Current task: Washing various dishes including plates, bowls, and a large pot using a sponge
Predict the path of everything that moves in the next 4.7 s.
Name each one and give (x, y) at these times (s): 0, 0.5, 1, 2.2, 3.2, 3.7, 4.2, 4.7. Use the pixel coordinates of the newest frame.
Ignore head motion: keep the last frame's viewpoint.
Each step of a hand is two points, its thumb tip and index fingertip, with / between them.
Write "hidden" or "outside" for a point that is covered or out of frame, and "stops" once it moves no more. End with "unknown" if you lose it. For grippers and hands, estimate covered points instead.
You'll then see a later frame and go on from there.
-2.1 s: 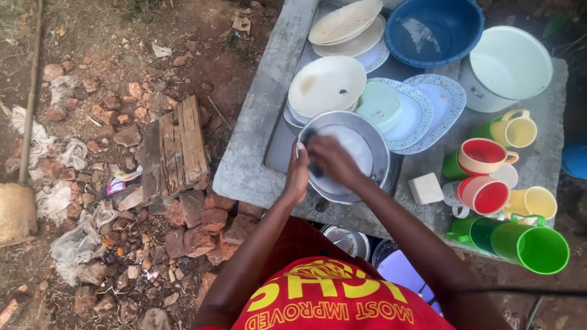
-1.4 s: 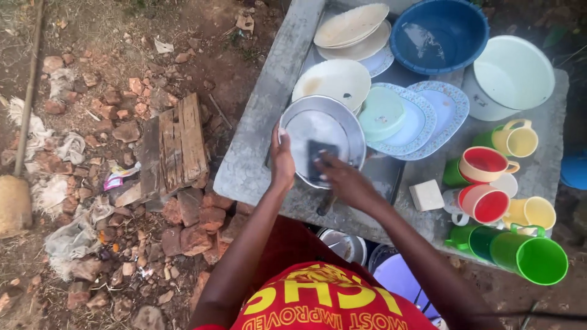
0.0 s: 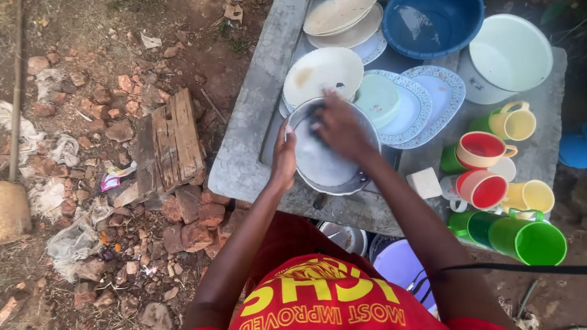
metal pan with blackened underside: (332, 147) (309, 126) (310, 123) (347, 131) (340, 130) (343, 126) (339, 132) (332, 152)
dark green scouring sponge: (316, 117) (312, 167) (333, 159) (337, 141) (342, 116) (370, 114) (300, 139) (382, 162)
left hand: (285, 128)/(281, 117) (271, 110)/(265, 108) (290, 143)/(262, 122) (309, 117)/(312, 111) (331, 124)/(338, 104) (300, 108)/(311, 106) (298, 115)/(305, 119) (287, 133)/(295, 133)
right hand: (312, 131)/(315, 117) (317, 179)/(310, 158) (340, 161)/(332, 156) (331, 144)/(342, 108) (358, 106)/(343, 84) (379, 99)/(363, 88) (308, 146)/(304, 124) (383, 161)/(390, 156)

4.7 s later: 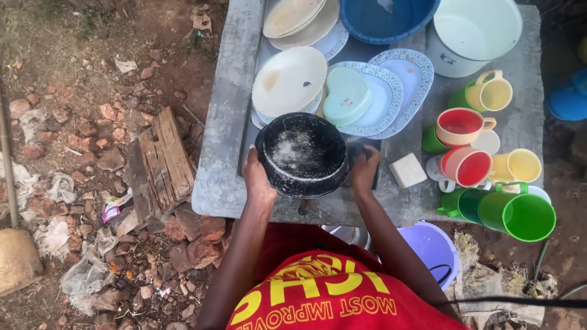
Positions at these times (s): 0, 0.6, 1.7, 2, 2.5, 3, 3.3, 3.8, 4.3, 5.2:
metal pan with blackened underside: (302, 154) (306, 136) (448, 21) (488, 18) (465, 34) stops
dark green scouring sponge: (360, 152) (343, 121) hidden hidden hidden hidden hidden hidden hidden (362, 145)
blue plastic basin: (390, 9) (390, 9) (390, 9) (390, 9) outside (398, 5) (408, 4) (327, 57) (295, 71) (257, 126)
left hand: (255, 143)/(263, 140) (299, 109)/(297, 102) (269, 134)/(271, 123) (226, 170)/(225, 158) (190, 191)/(192, 183) (203, 191)/(206, 181) (234, 182)/(235, 169) (297, 105)/(291, 102) (294, 104)/(291, 102) (237, 150)/(208, 118)
right hand: (361, 152)/(366, 145) (330, 117)/(334, 108) (455, 63)/(474, 45) (478, 49)/(482, 44) (430, 37)/(431, 4) (429, 32)/(423, 25) (446, 11)/(445, 17) (385, 66)/(373, 67) (334, 101)/(321, 104) (363, 137)/(362, 129)

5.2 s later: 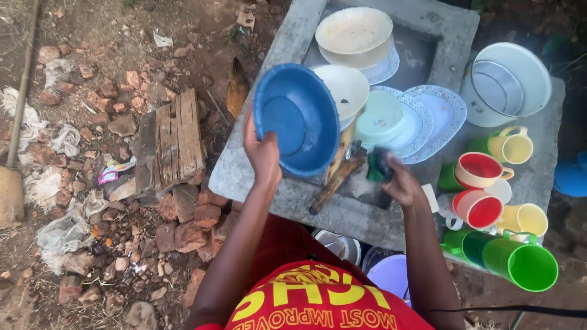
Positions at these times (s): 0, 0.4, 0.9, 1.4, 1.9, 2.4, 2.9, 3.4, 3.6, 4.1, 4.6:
dark green scouring sponge: (378, 165) (334, 131) (346, 126) (342, 121) (339, 143) (322, 121) (327, 160) (361, 94) (320, 131) (322, 145) (337, 145)
blue plastic basin: (296, 119) (326, 143) (335, 133) (328, 129) (329, 120) (328, 131) (324, 130) (349, 104) (343, 90) (346, 104) (345, 101)
left hand: (272, 137)/(254, 101) (301, 152)/(293, 118) (304, 148)/(294, 109) (297, 144)/(287, 106) (299, 140)/(287, 100) (297, 147)/(290, 110) (296, 148)/(284, 109) (322, 116)/(316, 74) (317, 105)/(306, 66) (315, 108)/(318, 66) (311, 105)/(303, 69)
right hand: (381, 157)/(381, 150) (338, 141)/(331, 137) (348, 130)/(342, 127) (342, 125)/(339, 122) (338, 144)/(335, 136) (322, 137)/(322, 113) (329, 158)/(329, 154) (350, 116)/(353, 92) (326, 134)/(325, 120) (331, 162)/(323, 138) (345, 156)/(336, 147)

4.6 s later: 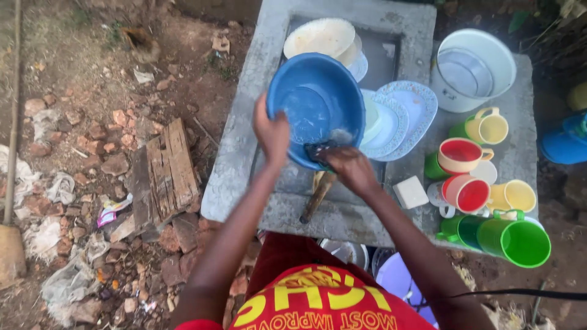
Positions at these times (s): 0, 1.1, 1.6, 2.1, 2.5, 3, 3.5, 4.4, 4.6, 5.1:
dark green scouring sponge: (317, 152) (328, 97) (295, 114) (291, 163) (297, 178) (319, 112) (325, 106) (337, 94) (317, 124) (354, 87)
blue plastic basin: (316, 111) (337, 135) (329, 127) (320, 122) (312, 127) (315, 133) (322, 130) (332, 135) (331, 125) (334, 127)
left hand: (284, 120)/(270, 87) (296, 137)/(301, 101) (294, 145)/(282, 109) (290, 138)/(273, 102) (278, 136)/(260, 111) (286, 137)/(284, 99) (264, 111)/(273, 104) (317, 125)/(316, 110) (302, 123)/(309, 108) (321, 134)/(324, 120)
right hand: (327, 162)/(317, 155) (334, 118)/(327, 102) (296, 143)/(291, 118) (300, 173)/(294, 151) (308, 182)/(299, 166) (319, 140)/(315, 118) (309, 162)/(309, 139) (332, 103)/(341, 81) (317, 134)/(318, 120) (345, 88)/(346, 87)

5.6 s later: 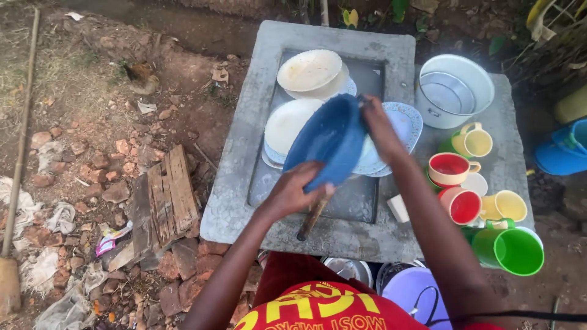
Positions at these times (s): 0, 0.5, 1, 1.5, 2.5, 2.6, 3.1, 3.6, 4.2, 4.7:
dark green scouring sponge: (361, 102) (307, 156) (344, 129) (309, 167) (286, 172) (308, 144) (322, 114) (305, 137) (329, 117) (347, 101)
blue plastic basin: (327, 144) (316, 156) (318, 154) (302, 157) (312, 150) (306, 177) (311, 168) (296, 156) (306, 137) (321, 151)
left hand: (327, 190)/(327, 163) (288, 156)/(291, 145) (314, 165)/(305, 155) (314, 176)/(309, 168) (296, 177)/(291, 177) (297, 179)/(296, 175) (282, 176)/(287, 177) (272, 149)/(273, 136) (284, 146)/(286, 129) (330, 174)/(323, 143)
right hand: (357, 107)/(352, 102) (301, 156)/(297, 140) (331, 128)/(326, 120) (310, 152)/(301, 143) (289, 162)/(285, 148) (311, 138)/(309, 134) (310, 106)/(310, 113) (312, 135)/(313, 117) (300, 153)/(301, 126) (341, 108)/(340, 99)

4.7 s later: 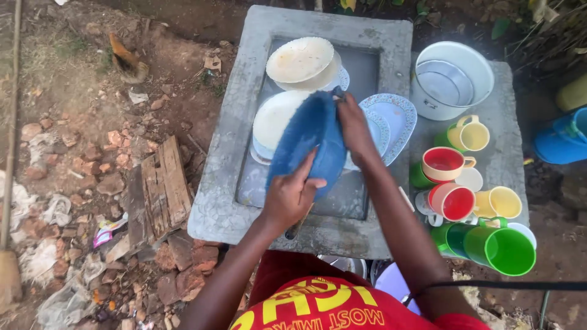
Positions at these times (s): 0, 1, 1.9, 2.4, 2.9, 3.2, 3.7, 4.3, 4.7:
dark green scouring sponge: (338, 94) (328, 150) (292, 154) (346, 185) (340, 148) (287, 112) (299, 90) (299, 100) (275, 160)
blue plastic basin: (309, 148) (283, 121) (279, 149) (260, 138) (262, 131) (292, 142) (294, 137) (296, 146) (284, 120)
left hand: (316, 175)/(310, 141) (250, 138)/(242, 122) (237, 135)/(242, 133) (209, 145)/(218, 143) (227, 142)/(223, 142) (264, 121)/(262, 114) (270, 124)/(264, 111) (255, 122)/(257, 119) (232, 136)/(249, 131)
right hand: (331, 102)/(331, 91) (327, 142)/(319, 135) (294, 140)/(284, 126) (343, 189)/(342, 185) (337, 151)/(338, 141) (274, 114)/(273, 100) (297, 88)/(291, 82) (293, 95)/(292, 90) (276, 175)/(275, 151)

